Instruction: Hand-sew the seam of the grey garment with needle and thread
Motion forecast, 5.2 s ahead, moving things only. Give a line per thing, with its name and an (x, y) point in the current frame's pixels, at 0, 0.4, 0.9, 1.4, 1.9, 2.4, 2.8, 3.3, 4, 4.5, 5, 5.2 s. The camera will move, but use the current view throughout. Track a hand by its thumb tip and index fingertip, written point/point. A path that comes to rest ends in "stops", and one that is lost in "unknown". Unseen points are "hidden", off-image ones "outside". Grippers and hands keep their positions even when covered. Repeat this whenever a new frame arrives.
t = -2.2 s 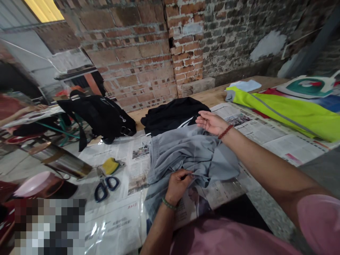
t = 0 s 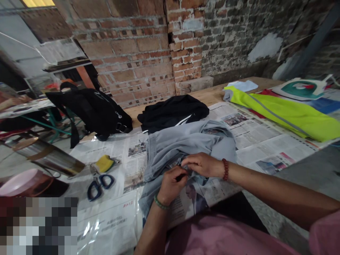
sewing needle with thread: (182, 166) (181, 162) (194, 158) (191, 172) (188, 173) (190, 169) (193, 165) (184, 143) (187, 117) (186, 147) (196, 154) (196, 154)
left hand: (186, 176)/(191, 177) (188, 175)/(192, 176) (186, 173)/(187, 172) (188, 175)/(188, 174) (188, 175)/(188, 176) (188, 173)/(187, 175) (188, 173)/(188, 176) (189, 173)/(189, 172) (189, 173)/(189, 170) (189, 173)/(188, 169) (185, 184)/(192, 173) (172, 191)/(185, 180)
right hand: (190, 166)/(182, 168) (190, 166)/(180, 164) (199, 163)/(194, 162) (198, 178)/(191, 175) (190, 176)/(187, 177) (193, 170)/(191, 175) (197, 166)/(194, 168) (186, 143)/(185, 143) (187, 116)/(187, 117) (189, 146)/(187, 147) (197, 153)/(195, 153) (197, 154)/(195, 154)

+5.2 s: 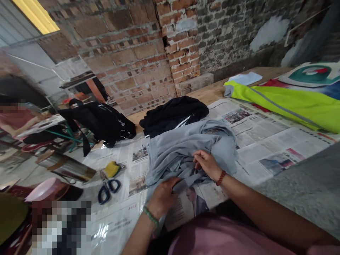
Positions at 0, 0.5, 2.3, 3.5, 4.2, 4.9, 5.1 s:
sewing needle with thread: (194, 157) (194, 156) (224, 183) (191, 186) (187, 177) (187, 164) (186, 157)
left hand: (171, 195)/(184, 183) (149, 201)/(153, 203) (184, 185)/(186, 189) (188, 189)/(191, 191) (186, 187)/(190, 188) (186, 187)/(187, 189) (185, 185)/(186, 186)
right hand: (195, 156)/(193, 157) (195, 157)/(193, 157) (213, 201)/(211, 204) (190, 187)/(192, 192) (187, 176)/(190, 182) (185, 164)/(189, 169) (185, 154)/(188, 159)

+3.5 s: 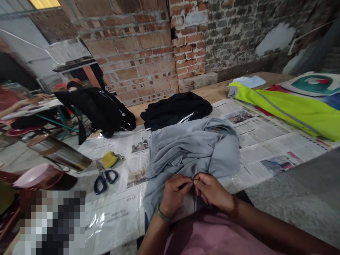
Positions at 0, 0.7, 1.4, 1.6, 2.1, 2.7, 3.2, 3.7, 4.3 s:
sewing needle with thread: (193, 181) (190, 171) (191, 159) (190, 151) (193, 126) (188, 118) (188, 159) (192, 158) (194, 157)
left hand: (191, 183)/(194, 185) (189, 181)/(193, 182) (189, 180)/(190, 183) (188, 179)/(188, 180) (188, 179)/(188, 180) (188, 179)/(189, 180) (190, 181)/(191, 181) (166, 193)/(173, 191) (143, 182)/(150, 179)
right hand: (192, 181)/(194, 186) (190, 170)/(193, 176) (189, 158)/(192, 163) (190, 148)/(192, 153) (196, 123)/(196, 125) (191, 115)/(191, 115) (189, 158)/(188, 160) (195, 159)/(192, 160) (195, 158)/(192, 160)

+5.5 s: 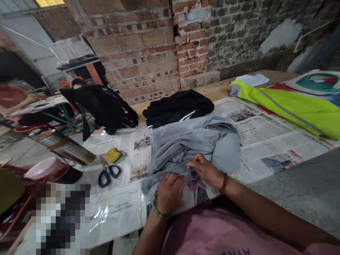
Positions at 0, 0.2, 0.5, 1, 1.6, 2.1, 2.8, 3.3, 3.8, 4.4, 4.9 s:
sewing needle with thread: (189, 165) (187, 169) (190, 164) (188, 167) (187, 170) (183, 174) (179, 172) (179, 173) (184, 156) (183, 134) (184, 123)
left hand: (182, 180)/(185, 180) (182, 180)/(186, 179) (182, 181)/(186, 180) (183, 181)/(187, 180) (183, 181)/(187, 180) (182, 180)/(185, 179) (178, 173)/(180, 179) (177, 176)/(179, 182) (177, 176)/(176, 185) (175, 176)/(176, 184) (176, 175)/(177, 183)
right hand: (194, 166)/(186, 166) (194, 170)/(186, 172) (195, 166)/(188, 165) (190, 166)/(189, 167) (188, 170)/(187, 172) (185, 173)/(184, 177) (184, 178)/(180, 173) (180, 173)/(180, 177) (184, 155)/(184, 162) (186, 132)/(185, 132) (186, 121)/(188, 121)

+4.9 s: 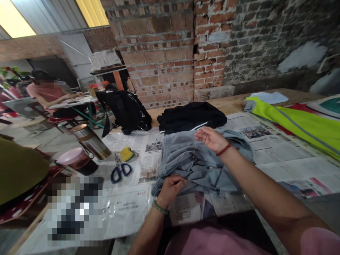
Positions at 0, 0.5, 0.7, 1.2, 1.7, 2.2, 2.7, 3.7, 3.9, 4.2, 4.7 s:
sewing needle with thread: (199, 131) (205, 170) (208, 165) (211, 159) (226, 195) (194, 194) (193, 190) (195, 181) (192, 182) (194, 175) (190, 176)
left hand: (186, 181)/(186, 189) (188, 180)/(189, 187) (191, 185)/(193, 186) (187, 183)/(190, 186) (187, 182)/(190, 185) stops
right hand: (201, 129)/(203, 130) (205, 169)/(205, 172) (209, 164)/(208, 166) (212, 157)/(211, 158) (233, 220)/(230, 228) (195, 195)/(195, 198) (192, 189)/(194, 195) (199, 182)/(195, 180) (194, 184)/(191, 185) (195, 175)/(196, 179) (190, 175)/(192, 177)

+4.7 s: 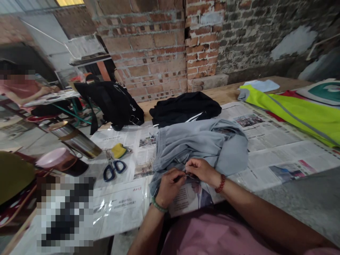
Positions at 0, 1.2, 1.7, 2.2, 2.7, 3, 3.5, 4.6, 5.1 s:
sewing needle with thread: (185, 169) (191, 122) (201, 145) (195, 159) (190, 174) (188, 176) (189, 177) (188, 180) (184, 177)
left hand: (184, 177)/(187, 176) (184, 174)/(187, 179) (187, 180)/(190, 182) (185, 184)/(187, 184) (186, 186)/(188, 187) (186, 187)/(188, 188) (187, 187)/(187, 189) (184, 179)/(186, 184) (184, 178)/(185, 183)
right hand: (185, 168)/(187, 170) (192, 121)/(193, 122) (201, 146)/(201, 148) (200, 161)/(194, 161) (195, 176)/(190, 177) (193, 180)/(189, 180) (191, 177)/(186, 170) (195, 181)/(190, 179) (187, 178)/(185, 179)

